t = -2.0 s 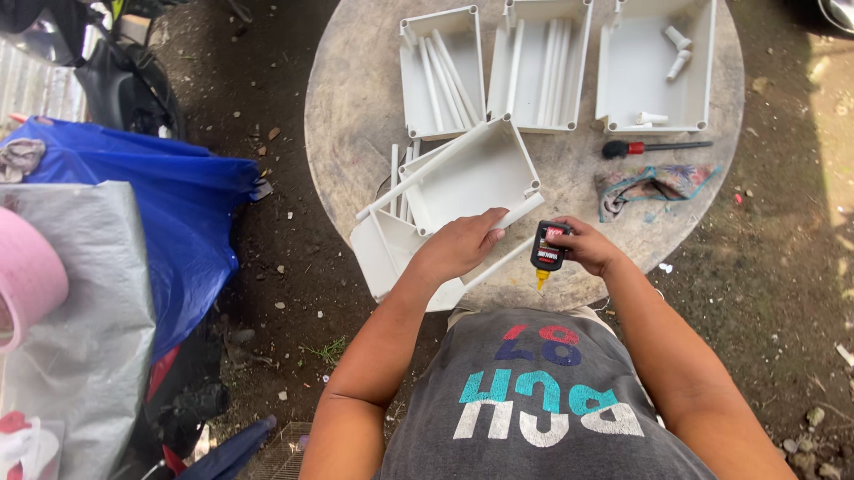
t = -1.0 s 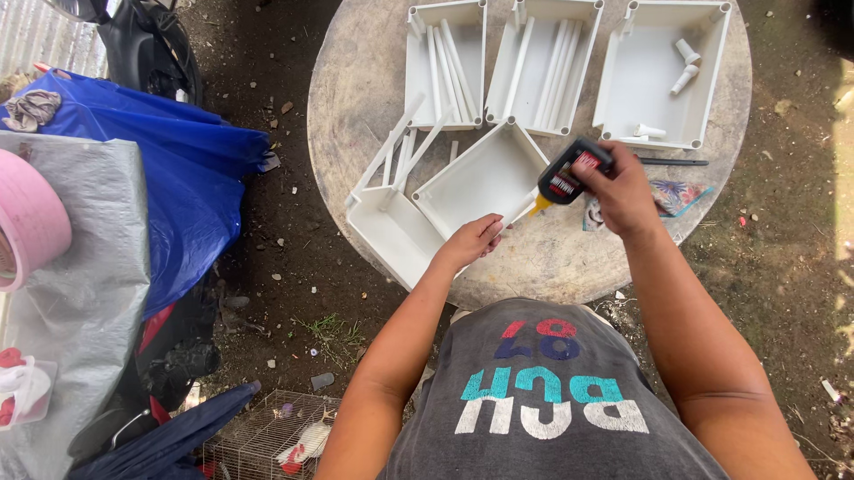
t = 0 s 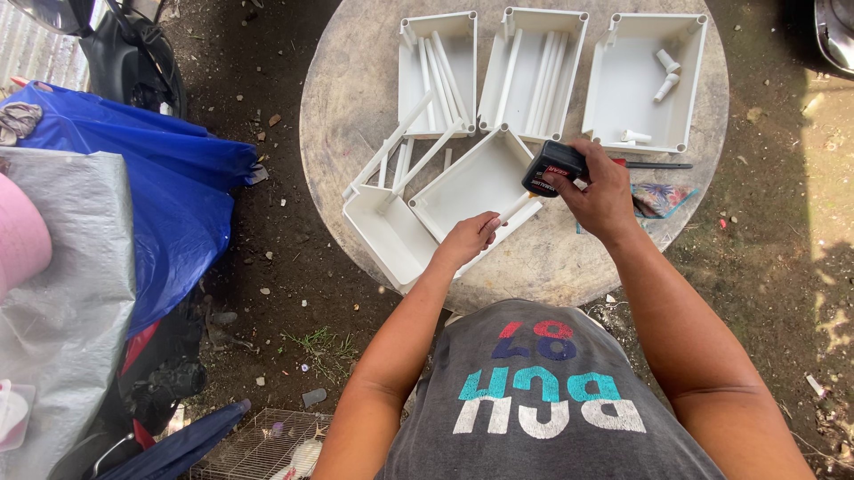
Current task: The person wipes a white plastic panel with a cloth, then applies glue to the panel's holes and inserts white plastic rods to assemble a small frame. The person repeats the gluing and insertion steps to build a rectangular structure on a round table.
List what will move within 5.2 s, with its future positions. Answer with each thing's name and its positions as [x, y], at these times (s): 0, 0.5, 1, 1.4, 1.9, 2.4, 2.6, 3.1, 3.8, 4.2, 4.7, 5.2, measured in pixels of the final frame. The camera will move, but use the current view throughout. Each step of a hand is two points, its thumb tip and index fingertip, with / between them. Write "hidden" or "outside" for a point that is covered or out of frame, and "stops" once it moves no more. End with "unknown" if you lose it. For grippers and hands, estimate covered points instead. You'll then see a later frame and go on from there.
black glue bottle with yellow nozzle: [552, 169] [554, 174] [551, 169] [590, 165] [512, 201] [545, 145] [546, 152] [544, 156] [538, 156] [545, 154] [625, 179] [641, 176]
empty white plastic tray with corner holes: [474, 184] [474, 184] [474, 184] [492, 192] [506, 196] stops
left hand: [499, 219]/[503, 226] [498, 218]/[502, 224] [499, 219]/[502, 223] [440, 173]/[447, 160] [476, 190]/[458, 157] [494, 207]/[483, 201] [495, 206]/[482, 198] [494, 203]/[481, 196] [494, 205]/[481, 196] [496, 207]/[482, 198] [495, 213]/[482, 206] [494, 217]/[482, 212]
right hand: [546, 176]/[566, 144] [547, 180]/[569, 151] [547, 178]/[568, 150] [609, 155]/[612, 141] [516, 196]/[517, 174] [549, 147]/[574, 120] [543, 159]/[571, 125] [537, 161]/[565, 128] [532, 165]/[558, 130] [544, 159]/[571, 129] [642, 169]/[648, 171] [648, 190]/[651, 188]

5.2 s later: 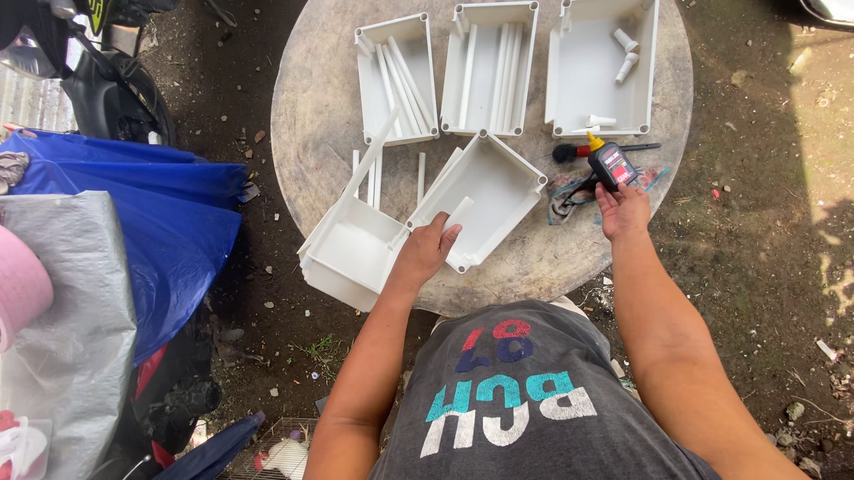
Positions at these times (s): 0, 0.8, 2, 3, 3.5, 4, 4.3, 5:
black glue bottle with yellow nozzle: [610, 164] [589, 212] [610, 207] stops
white plastic tray with four attached rods: [354, 252] [358, 249] [348, 253] [310, 191] [433, 183] [424, 196] [440, 198] [276, 228]
empty white plastic tray with corner holes: [480, 199] [480, 199] [480, 199] [549, 190] [720, 166] [655, 147] [597, 119] [467, 223]
left hand: [459, 226]/[449, 221] [456, 227]/[445, 223] [445, 230]/[430, 218] [323, 224]/[318, 233] [390, 213]/[388, 220] [378, 211]/[382, 219] [391, 224]/[379, 218] [398, 201]/[412, 181]
right hand: [620, 177]/[624, 173] [595, 225]/[604, 203] [541, 255]/[548, 256] [575, 263]/[571, 251] [732, 292]/[752, 268] [647, 272]/[653, 259] [596, 247]/[597, 229] [534, 160]/[520, 157]

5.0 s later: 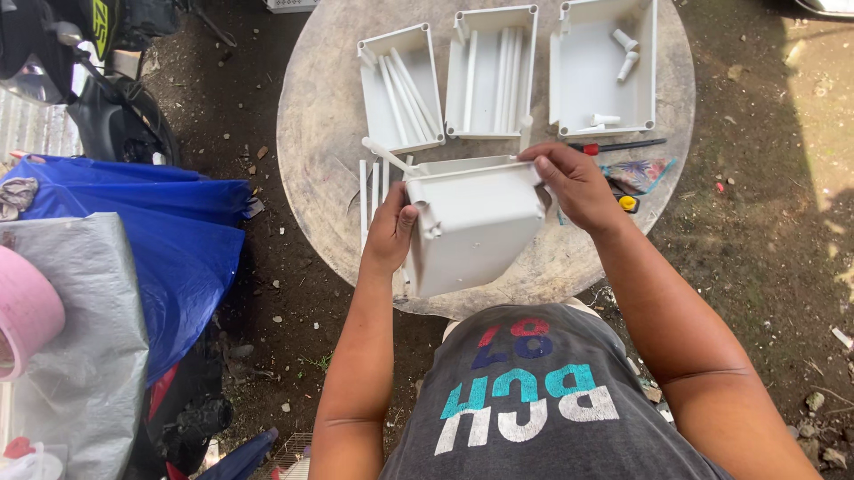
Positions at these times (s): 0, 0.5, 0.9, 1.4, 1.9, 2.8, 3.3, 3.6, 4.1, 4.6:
black glue bottle with yellow nozzle: [622, 201] [622, 201] [610, 206] [632, 163] [445, 136] [404, 152] [514, 100] [521, 144] [513, 153] [514, 157]
empty white plastic tray with corner holes: [478, 227] [452, 229] [440, 243] [471, 252] [494, 256] [489, 259] [461, 261] [459, 265] stops
left hand: [412, 206]/[423, 187] [361, 192]/[380, 175] [341, 186]/[375, 178] [382, 192]/[409, 190] [418, 181]/[441, 179] [422, 177]/[447, 176] [382, 204]/[406, 195] [380, 213]/[399, 202] stops
right hand: [540, 163]/[526, 161] [638, 224]/[662, 195] [609, 219]/[631, 199] [621, 162]/[645, 148] [472, 130]/[437, 133] [440, 153]/[397, 161] [537, 110]/[511, 76] [561, 147]/[512, 139] [552, 158]/[505, 151] [557, 168]/[504, 159]

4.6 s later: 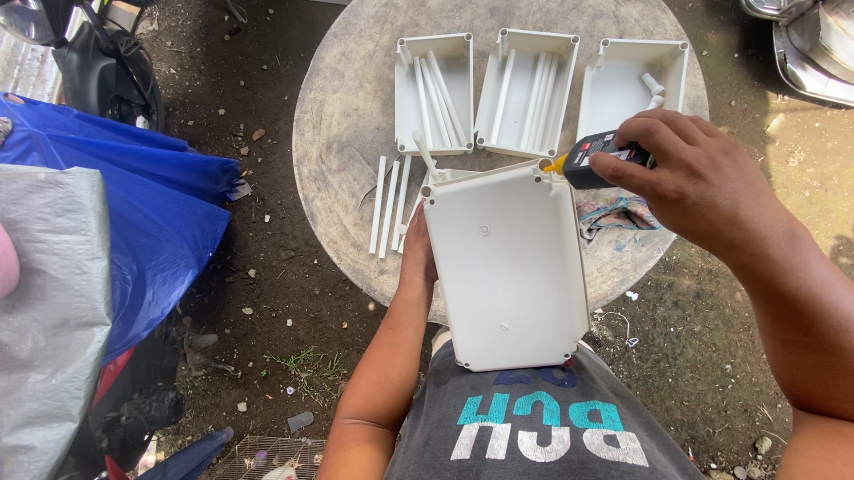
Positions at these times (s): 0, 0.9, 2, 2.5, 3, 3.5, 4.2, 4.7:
black glue bottle with yellow nozzle: [602, 160] [619, 153] [585, 198] [582, 203] [579, 211] [650, 180] [606, 186] [607, 184]
empty white plastic tray with corner holes: [506, 267] [517, 259] [493, 79] [484, 82] [487, 83] [447, 101] [452, 108] [445, 108]
left hand: [430, 201]/[443, 195] [442, 212]/[464, 207] [432, 91]/[452, 86] [426, 98]/[447, 94] [431, 99]/[454, 97] [380, 124]/[403, 119] [384, 130]/[408, 125] [378, 137]/[400, 126]
right hand: [642, 177]/[597, 159] [665, 163]/[621, 145] [605, 213]/[592, 188] [605, 220]/[585, 197] [605, 227]/[585, 203] [664, 200]/[672, 165] [620, 204]/[611, 172] [620, 201]/[620, 169]

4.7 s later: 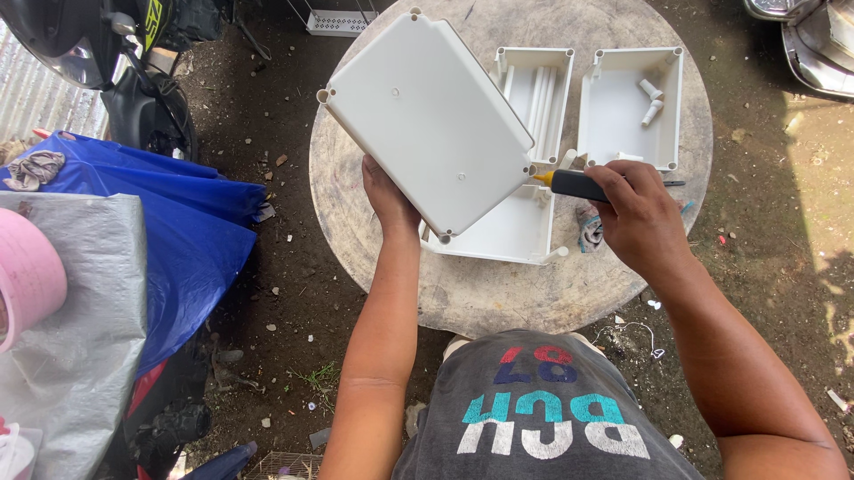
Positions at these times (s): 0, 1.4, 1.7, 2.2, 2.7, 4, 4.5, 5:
black glue bottle with yellow nozzle: [580, 185] [650, 205] [699, 197] [633, 208] [647, 197] stops
empty white plastic tray with corner holes: [427, 125] [420, 151] [410, 166] [419, 167] [429, 163] [494, 98] [565, 104] [645, 119]
left hand: [365, 155]/[387, 145] [376, 174]/[386, 161] [371, 186]/[376, 171] [378, 185]/[384, 173] [377, 181]/[388, 169] [483, 168]/[504, 155] [421, 203]/[416, 194] [431, 175]/[434, 176]
right hand: [596, 202]/[591, 171] [636, 214]/[653, 200] [676, 198]/[713, 192] [627, 223]/[634, 201] [651, 223]/[675, 191] [544, 198]/[574, 174] [584, 177]/[577, 176] [691, 199]/[684, 195]

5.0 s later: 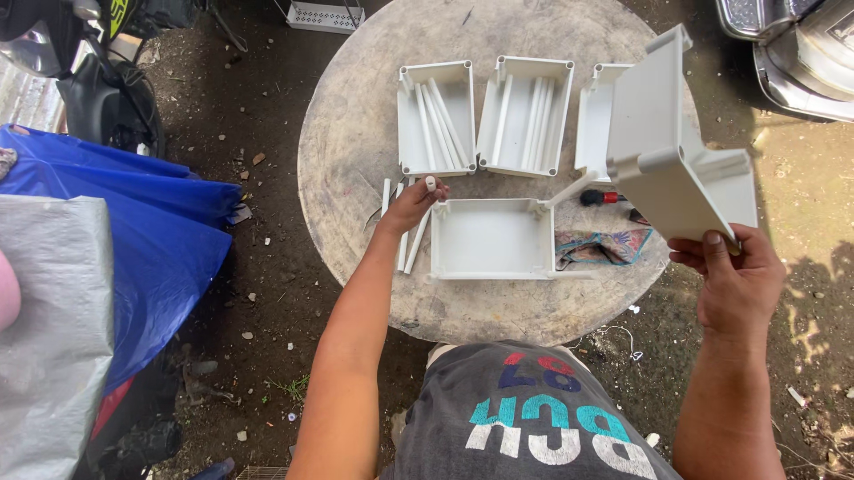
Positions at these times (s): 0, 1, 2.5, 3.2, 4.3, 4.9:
white plastic tray with four attached rods: [492, 239] [490, 252] [490, 257] [490, 257] [466, 270] [461, 267]
empty white plastic tray with corner holes: [674, 149] [708, 126] [593, 234] [612, 241] [590, 209] [585, 207]
left hand: [444, 189]/[446, 189] [595, 275]/[593, 264] [457, 189]/[469, 147] [488, 188]/[485, 159] [471, 225]/[463, 204] [479, 206]/[475, 196]
right hand: [718, 229]/[709, 224] [748, 206]/[736, 205] [594, 175]/[588, 178] [585, 168]/[571, 150] [533, 166]/[509, 163] [534, 170]/[510, 168]

